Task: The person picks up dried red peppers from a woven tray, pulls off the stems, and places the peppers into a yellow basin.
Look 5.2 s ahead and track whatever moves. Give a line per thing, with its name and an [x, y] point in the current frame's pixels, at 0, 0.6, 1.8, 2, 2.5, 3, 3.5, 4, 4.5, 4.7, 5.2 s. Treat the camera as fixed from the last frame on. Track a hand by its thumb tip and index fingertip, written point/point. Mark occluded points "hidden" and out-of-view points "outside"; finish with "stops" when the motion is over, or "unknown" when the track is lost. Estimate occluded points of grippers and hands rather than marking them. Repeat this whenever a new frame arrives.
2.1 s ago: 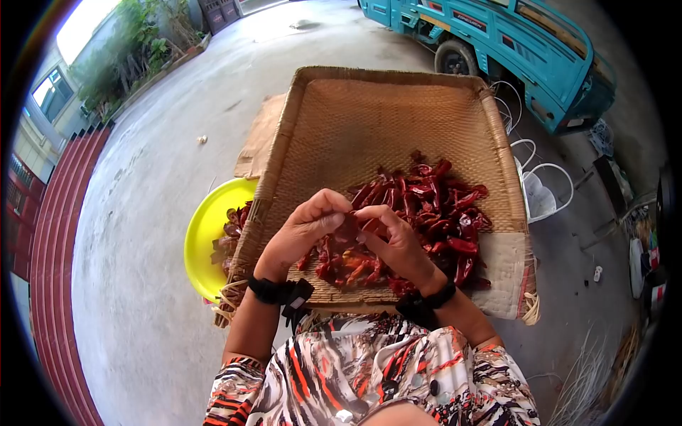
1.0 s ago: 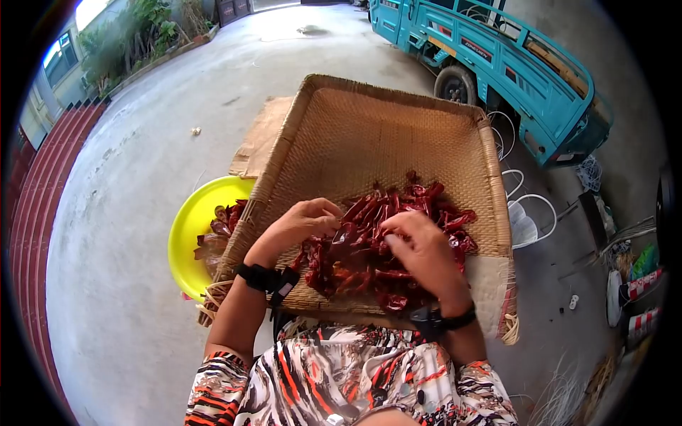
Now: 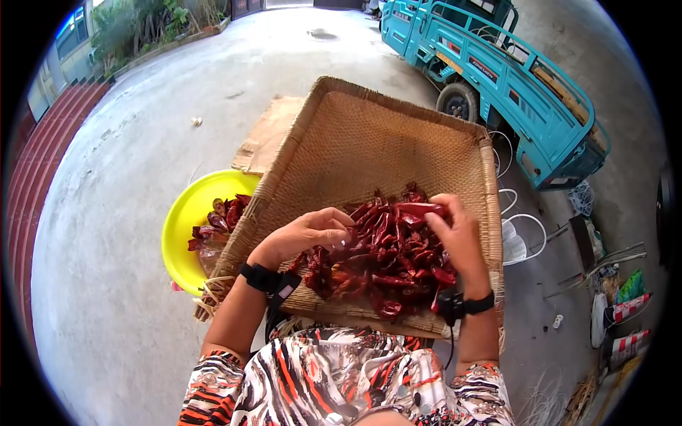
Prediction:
dried red pepper: [419, 211] [353, 242] hidden hidden hidden hidden hidden hidden hidden hidden hidden
dried red pepper: hidden hidden [413, 194] [417, 198] [349, 220] [345, 226] hidden hidden hidden hidden hidden
dried red pepper: hidden hidden hidden hidden hidden hidden hidden [409, 205] [355, 228] [356, 227] [347, 228]
left hand: [344, 233]/[352, 225] [343, 237]/[351, 237] [344, 240]/[350, 235] [343, 236]/[349, 231] [338, 217]/[343, 220] [332, 213]/[338, 220] [228, 184]/[248, 179] [318, 198]/[326, 199] [333, 210]/[337, 214] [337, 217]/[340, 221] [332, 216]/[335, 218]
right hand: [431, 215]/[436, 202] [368, 229]/[359, 232] [414, 200]/[418, 186] [414, 201]/[418, 191] [348, 225]/[354, 220] [345, 230]/[348, 212] [428, 219]/[437, 210] [428, 218]/[428, 209] [384, 238]/[381, 228] [382, 236]/[380, 228] [370, 241]/[367, 230]

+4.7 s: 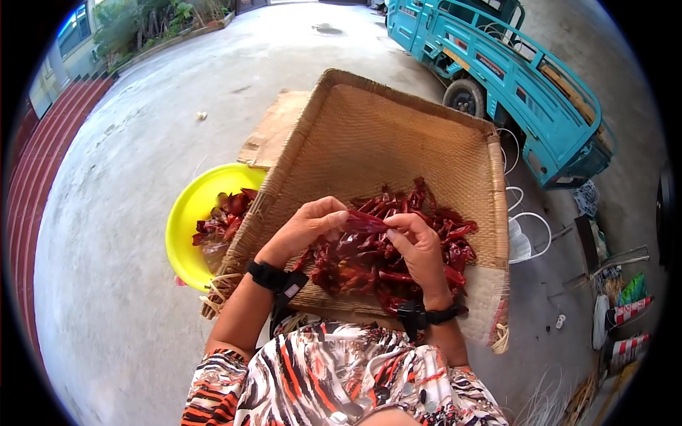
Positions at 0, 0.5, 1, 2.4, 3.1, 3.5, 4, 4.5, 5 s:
dried red pepper: [364, 223] [355, 224] [285, 165] hidden hidden hidden hidden hidden hidden
dried red pepper: hidden hidden hidden [354, 217] [327, 196] [219, 173] hidden hidden hidden
dried red pepper: hidden hidden hidden hidden [361, 229] [364, 228] [362, 223] [357, 210] [357, 221]
left hand: [345, 212]/[348, 216] [339, 211]/[342, 213] [266, 176]/[271, 174] [346, 212]/[353, 212] [314, 189]/[321, 193] [225, 176]/[214, 169] [351, 230]/[349, 233] stops
right hand: [391, 232]/[388, 224] [378, 236]/[375, 226] [422, 212]/[426, 202] [363, 229]/[362, 223] [367, 231]/[368, 228] [372, 231]/[372, 227] [367, 215]/[364, 206] [373, 202]/[373, 197] [368, 217]/[367, 215]

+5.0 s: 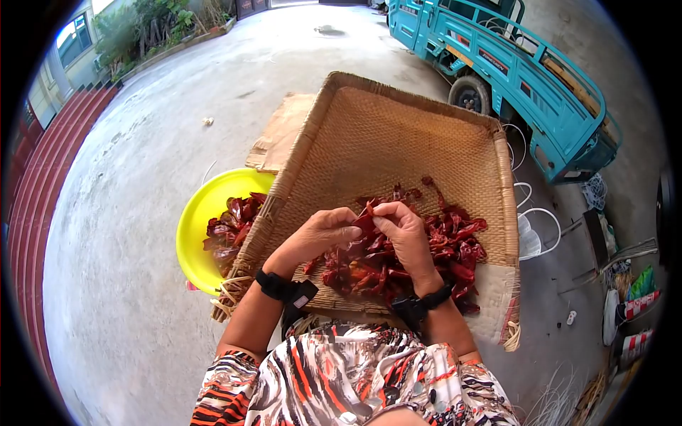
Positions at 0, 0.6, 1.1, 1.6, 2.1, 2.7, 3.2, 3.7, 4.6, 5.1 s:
dried red pepper: [365, 222] [362, 221] [322, 169] hidden hidden hidden hidden hidden hidden hidden
dried red pepper: hidden hidden hidden [436, 192] [360, 213] [324, 177] hidden hidden hidden hidden
dried red pepper: hidden hidden hidden hidden hidden hidden [421, 185] [418, 186] [354, 214] hidden
left hand: [360, 231]/[357, 233] [358, 231]/[358, 229] [307, 181]/[312, 184] [254, 181]/[257, 176] [353, 224]/[353, 220] [314, 183]/[322, 188] [254, 186]/[258, 181] [326, 195]/[329, 191] [342, 205]/[347, 208] [237, 186]/[251, 178]
right hand: [377, 218]/[376, 216] [365, 236]/[364, 228] [415, 204]/[418, 192] [438, 200]/[443, 190] [367, 207]/[370, 202] [386, 201]/[387, 189] [421, 190]/[421, 181] [417, 191]/[418, 181] [372, 225]/[371, 210] [463, 207]/[462, 194]

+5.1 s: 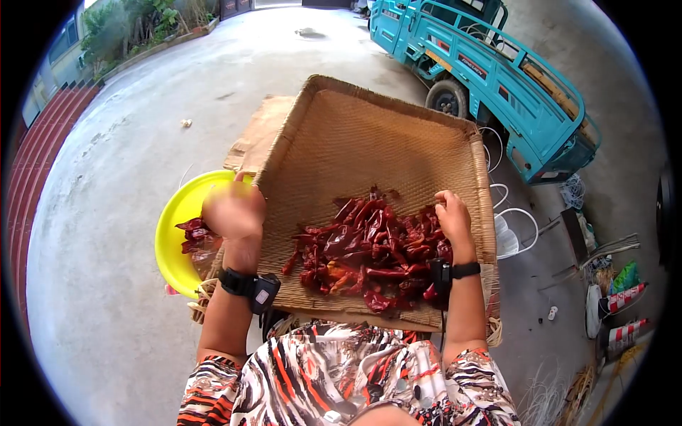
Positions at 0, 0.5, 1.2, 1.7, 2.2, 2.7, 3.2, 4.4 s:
dried red pepper: hidden hidden [358, 212] [345, 215] [268, 177] hidden hidden hidden
dried red pepper: hidden hidden hidden hidden [358, 235] [353, 233] [343, 228] hidden
left hand: [215, 187]/[229, 179] [271, 191]/[275, 183] [335, 225]/[338, 222] [340, 229]/[340, 223] [266, 183]/[261, 180] [283, 185]/[284, 180] [329, 227]/[329, 227] [298, 197]/[301, 193]
right hand: [439, 207]/[438, 194] [432, 215]/[430, 209] [367, 220]/[358, 209] [347, 226]/[346, 220] [374, 233]/[373, 224] [364, 240]/[365, 230] [341, 234]/[340, 226] [381, 207]/[379, 199]

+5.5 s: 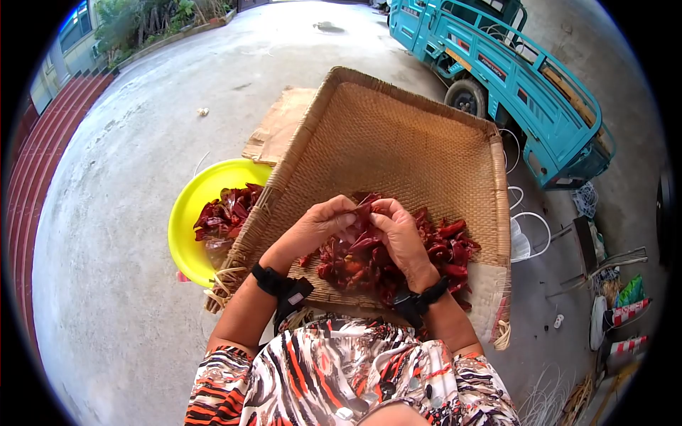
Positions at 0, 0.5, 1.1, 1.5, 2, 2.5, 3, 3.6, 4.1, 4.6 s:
dried red pepper: [362, 213] [275, 154] hidden hidden hidden hidden hidden hidden hidden hidden
dried red pepper: hidden [371, 238] [366, 234] [365, 218] [332, 196] hidden hidden hidden hidden hidden
dried red pepper: hidden hidden hidden hidden hidden [381, 215] [368, 213] [260, 150] hidden hidden
dried red pepper: hidden hidden hidden hidden hidden hidden hidden hidden [376, 216] [354, 217]
left hand: [354, 216]/[357, 219] [268, 174]/[269, 168] [329, 199]/[330, 189] [348, 204]/[349, 203] [312, 184]/[309, 175] [261, 172]/[244, 154] [356, 218]/[356, 204] [251, 170]/[263, 167] [309, 183]/[309, 176] [350, 212]/[352, 214]
right hand: [372, 214]/[371, 204] [400, 210]/[399, 201] [388, 240]/[382, 222] [373, 231]/[375, 212] [394, 209]/[394, 197] [395, 211]/[390, 202] [391, 217]/[390, 208] [395, 201]/[396, 193] [385, 212]/[380, 207] [365, 224]/[361, 214]

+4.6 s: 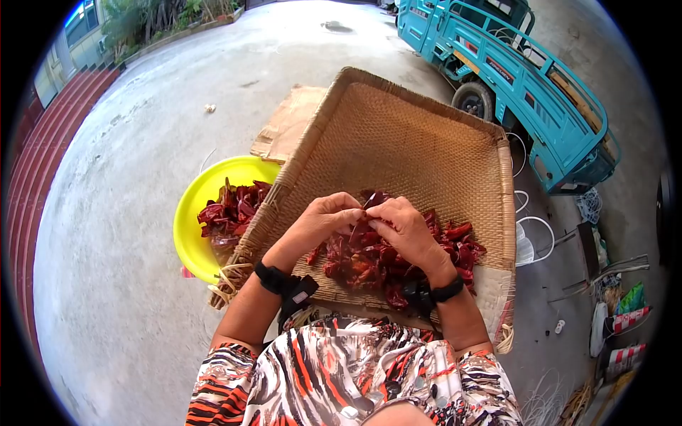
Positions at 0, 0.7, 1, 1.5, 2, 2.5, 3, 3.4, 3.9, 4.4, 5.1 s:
dried red pepper: [363, 216] [250, 164] hidden hidden hidden hidden hidden hidden hidden hidden hidden
dried red pepper: hidden hidden [382, 203] [364, 194] [365, 205] [282, 158] hidden hidden hidden hidden hidden
dried red pepper: hidden hidden hidden hidden hidden [353, 217] [345, 218] [360, 211] [231, 176] hidden hidden
dried red pepper: hidden hidden hidden hidden hidden [364, 193] [364, 193] [364, 193] [365, 198] [364, 185] [351, 182]
left hand: [360, 211]/[361, 213] [244, 172]/[243, 168] [293, 173]/[291, 164] [360, 209]/[361, 202] [357, 211]/[357, 203] [281, 169]/[267, 159] [322, 187]/[322, 176] [353, 213]/[354, 214] [240, 175]/[252, 172] [341, 193]/[338, 190] [338, 192]/[342, 195]
right hand: [374, 224]/[370, 214] [391, 205]/[391, 190] [391, 208]/[391, 198] [375, 210]/[368, 204] [382, 204]/[377, 200] [374, 215]/[371, 205] [364, 215]/[361, 208] [369, 207]/[363, 203] [376, 202]/[378, 189] [370, 189]/[366, 182] [357, 191]/[353, 186]

